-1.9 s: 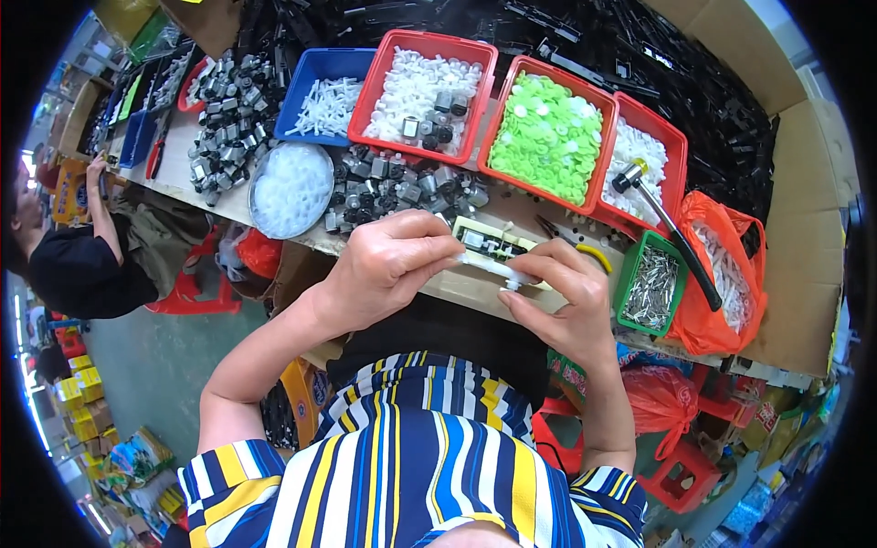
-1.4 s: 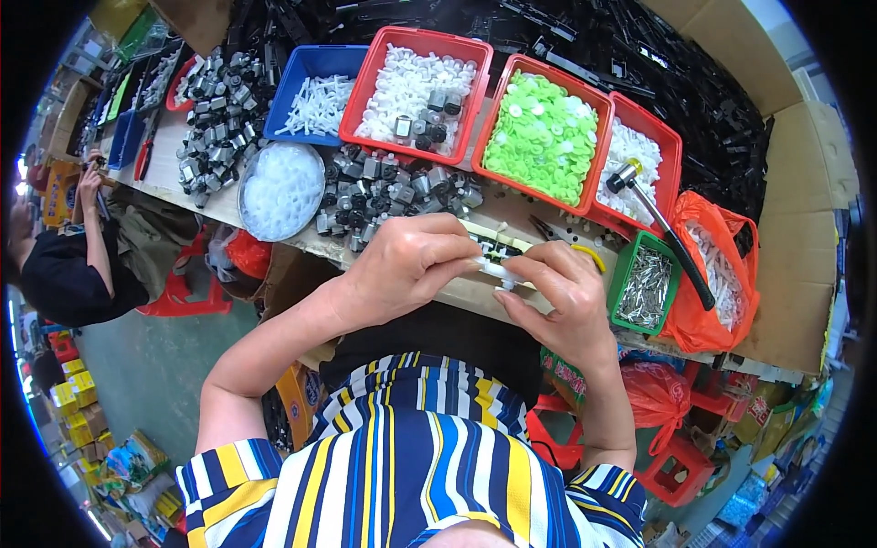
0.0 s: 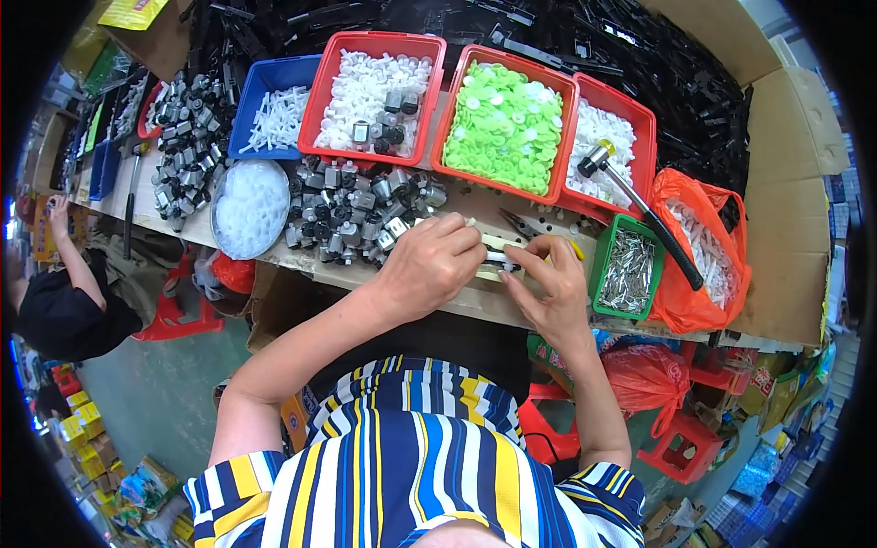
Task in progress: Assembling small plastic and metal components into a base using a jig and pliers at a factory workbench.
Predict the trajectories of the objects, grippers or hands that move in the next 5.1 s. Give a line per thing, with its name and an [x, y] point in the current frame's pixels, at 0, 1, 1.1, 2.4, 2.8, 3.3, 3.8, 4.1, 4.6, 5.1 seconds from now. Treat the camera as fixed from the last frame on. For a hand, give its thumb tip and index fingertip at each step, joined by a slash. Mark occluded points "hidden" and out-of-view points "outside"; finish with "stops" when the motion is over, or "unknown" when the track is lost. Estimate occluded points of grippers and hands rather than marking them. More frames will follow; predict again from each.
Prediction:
yellow and black mallet: [643, 208] [643, 208] [643, 208] [643, 208] [643, 208] [643, 208] [643, 208] [643, 208] [648, 205] [559, 296]
black plastic housing cover: hidden hidden hidden hidden [563, 206] [472, 249] [461, 248] [488, 254] stops
left hand: [473, 262]/[474, 254] [462, 266]/[465, 251] [458, 264]/[461, 250] [440, 258]/[446, 245] [504, 222]/[503, 168] [449, 226]/[439, 192] [424, 240]/[421, 213] [459, 274]/[474, 251] stops
right hand: [507, 278]/[511, 251] [604, 72]/[605, 59] [604, 73]/[605, 60] [694, 146]/[693, 139] [605, 222]/[601, 196] [505, 268]/[511, 239] [487, 269]/[489, 242] [494, 268]/[495, 240] [634, 197]/[644, 192] [555, 299]/[560, 262]

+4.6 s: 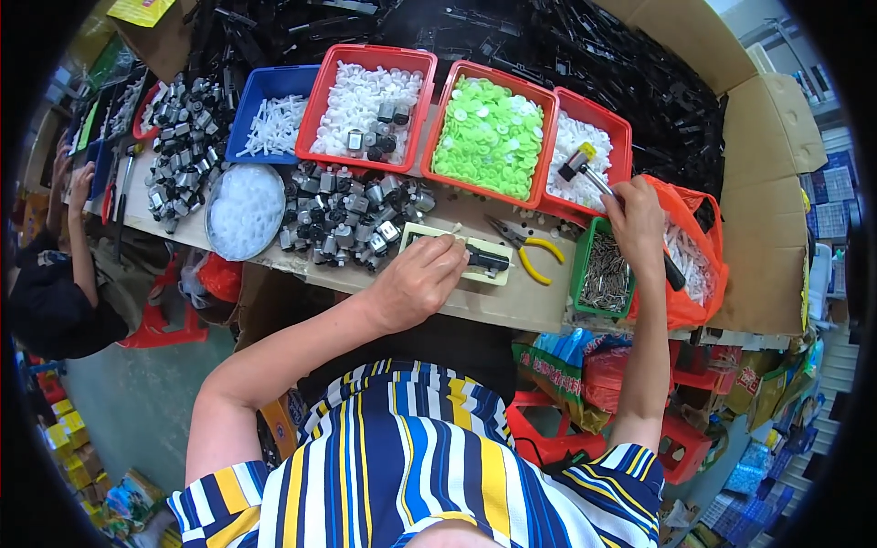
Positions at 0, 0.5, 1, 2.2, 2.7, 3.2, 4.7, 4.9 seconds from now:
yellow and black mallet: [623, 207] [543, 288] [532, 297] [511, 278] [548, 299] [593, 264] [626, 213] [626, 213]
yellow-handled pliers: [523, 244] [523, 244] [523, 244] [523, 244] [523, 244] [523, 244] [515, 277] [517, 292]
black plastic housing cover: [477, 256] [476, 256] [474, 255] [446, 249] [469, 254] [470, 254] [470, 260] [467, 273]
left hand: [449, 278]/[463, 254] [450, 279]/[461, 251] [451, 279]/[461, 252] [425, 284]/[435, 257] [455, 277]/[463, 256] [456, 276]/[463, 257] [480, 270]/[473, 255] [475, 281]/[467, 284]
right hand: [610, 201]/[620, 197] [538, 296]/[541, 260] [525, 295]/[527, 264] [505, 282]/[504, 247] [533, 300]/[538, 270] [582, 265]/[587, 244] [530, 300]/[520, 285] [525, 308]/[523, 301]

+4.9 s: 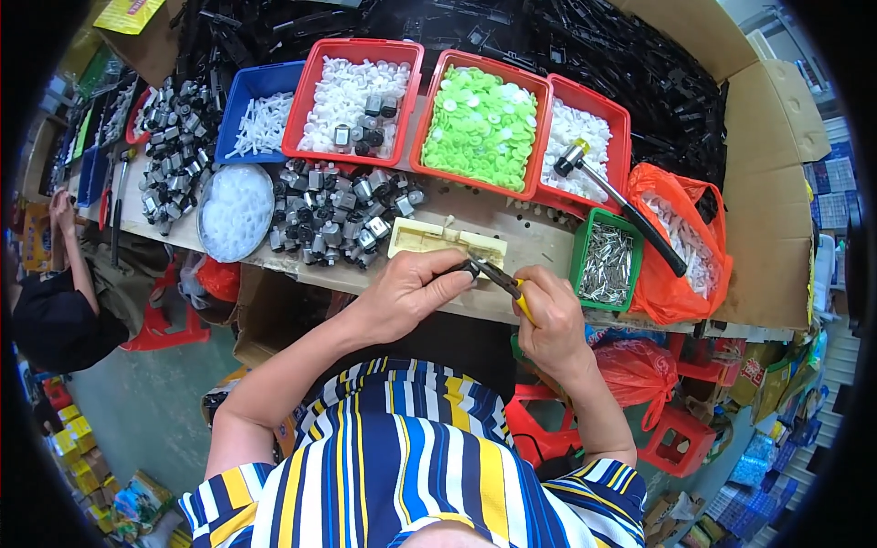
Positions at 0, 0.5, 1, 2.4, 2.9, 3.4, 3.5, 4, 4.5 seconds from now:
yellow-handled pliers: [513, 288] [508, 302] [509, 300] [523, 239] stops
white plastic geared shaft: hidden [457, 312] [477, 275] hidden hidden hidden hidden hidden hidden
black plastic housing base: [459, 273] [439, 321] [457, 284] hidden hidden hidden hidden hidden hidden
black plastic housing cover: [459, 269] [432, 321] [454, 280] hidden hidden hidden hidden hidden hidden
black plastic housing base: hidden hidden hidden hidden [556, 16] [424, 245] stops
small silver motor: hidden hidden hidden hidden hidden [332, 229] [324, 223] [383, 232] hidden
left hand: [467, 277]/[460, 280] [444, 285]/[462, 328] [467, 293]/[466, 277] [343, 266]/[343, 254] [335, 260]/[321, 240] [339, 239]/[323, 227] [336, 236]/[320, 221] [395, 252]/[399, 228] [409, 249]/[417, 226]
right hand: [522, 304]/[519, 297] [516, 321]/[510, 309] [516, 324]/[512, 305] [525, 61]/[524, 53] [557, 27]/[556, 25] [453, 261]/[452, 251] stops

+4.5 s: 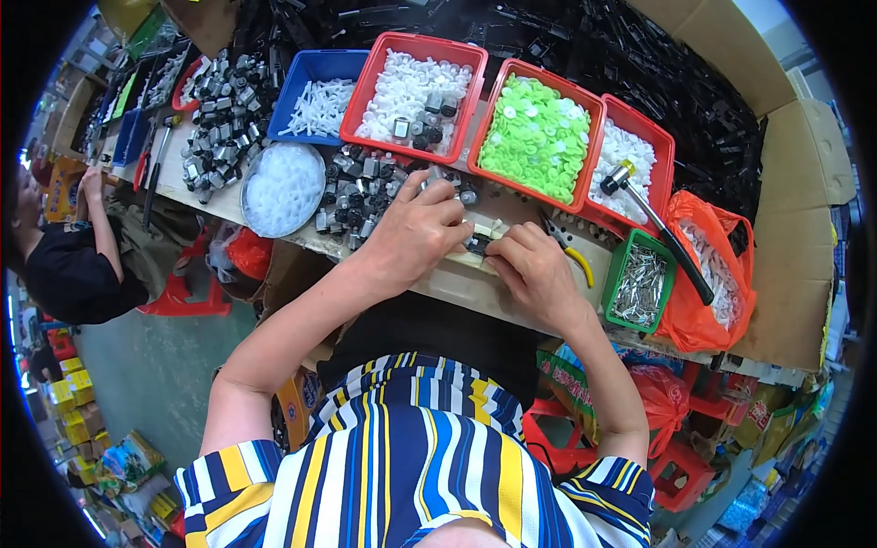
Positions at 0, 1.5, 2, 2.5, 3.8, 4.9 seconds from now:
black plastic housing base: [481, 245] [501, 253] stops
small white plastic gear: hidden hidden hidden [386, 119] [493, 248] [472, 243]
small metal pin: hidden hidden hidden [588, 256] [503, 253] [479, 246]
left hand: [454, 248]/[465, 226] [392, 107]/[398, 97] [394, 95]/[389, 89] [429, 119]/[426, 117] [475, 242]/[484, 251] [461, 277]/[471, 251]
right hand: [492, 263]/[496, 255] [643, 271]/[647, 267] [647, 272]/[651, 270] [602, 251]/[601, 246] [502, 260]/[513, 249] [489, 249]/[493, 241]

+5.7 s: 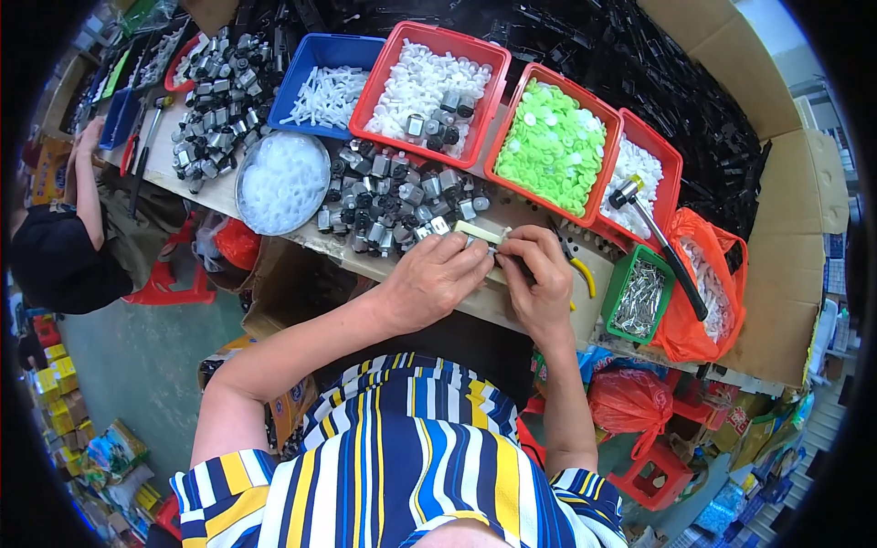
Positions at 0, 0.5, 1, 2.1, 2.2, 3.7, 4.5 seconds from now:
small green plastic gear: hidden hidden hidden [559, 221] [559, 223] [491, 253] hidden
small metal pin: hidden hidden hidden [568, 222] [568, 224] [496, 254] hidden
left hand: [474, 285]/[490, 257] [510, 236]/[512, 221] [569, 194]/[566, 191] [552, 217]/[553, 216] [551, 219]/[553, 218] [475, 283]/[488, 265] [484, 286]/[490, 266]
right hand: [503, 258]/[506, 249] [640, 288]/[647, 279] [644, 286]/[646, 281] [565, 232]/[574, 221] [565, 234]/[575, 222] [504, 266]/[508, 257] [531, 269]/[538, 256]

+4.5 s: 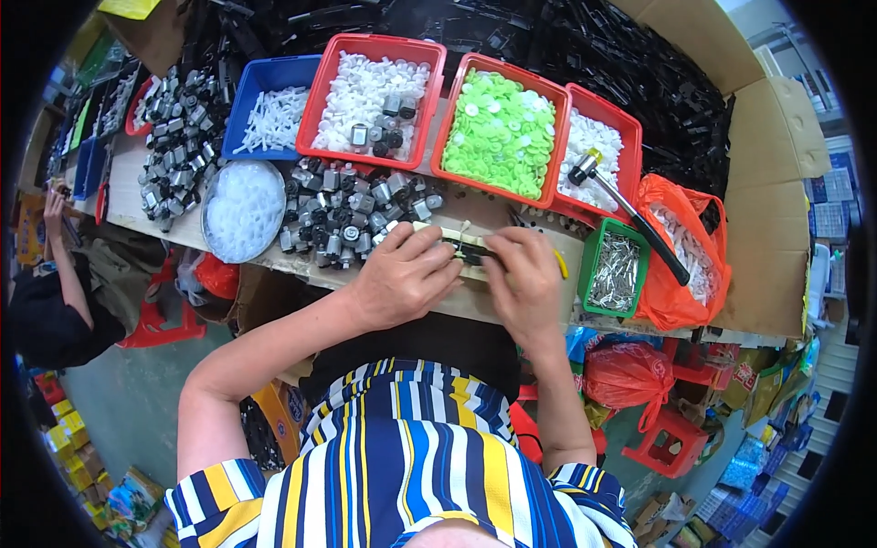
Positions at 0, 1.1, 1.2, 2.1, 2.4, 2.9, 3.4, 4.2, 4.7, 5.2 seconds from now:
small white plastic gear: hidden hidden hidden [528, 257] [521, 259] [517, 273] [493, 269] [461, 250] [466, 250] hidden
small metal pin: hidden hidden hidden [534, 257] [527, 265] [523, 274] [497, 270] hidden hidden hidden
left hand: [452, 283]/[454, 262] [575, 137]/[571, 137] [579, 139]/[575, 137] [517, 253]/[523, 245] [512, 261]/[516, 256] [509, 268]/[514, 264] [490, 285]/[490, 259] [434, 286]/[449, 263] [446, 283]/[460, 258] [443, 285]/[462, 257]
right hand: [496, 260]/[501, 246] [612, 265]/[616, 262] [613, 264]/[616, 261] [542, 269]/[546, 260] [534, 275]/[536, 266] [519, 269]/[517, 256] [497, 274]/[502, 269] [475, 256]/[479, 249] [481, 257]/[482, 248] [485, 265]/[480, 250]

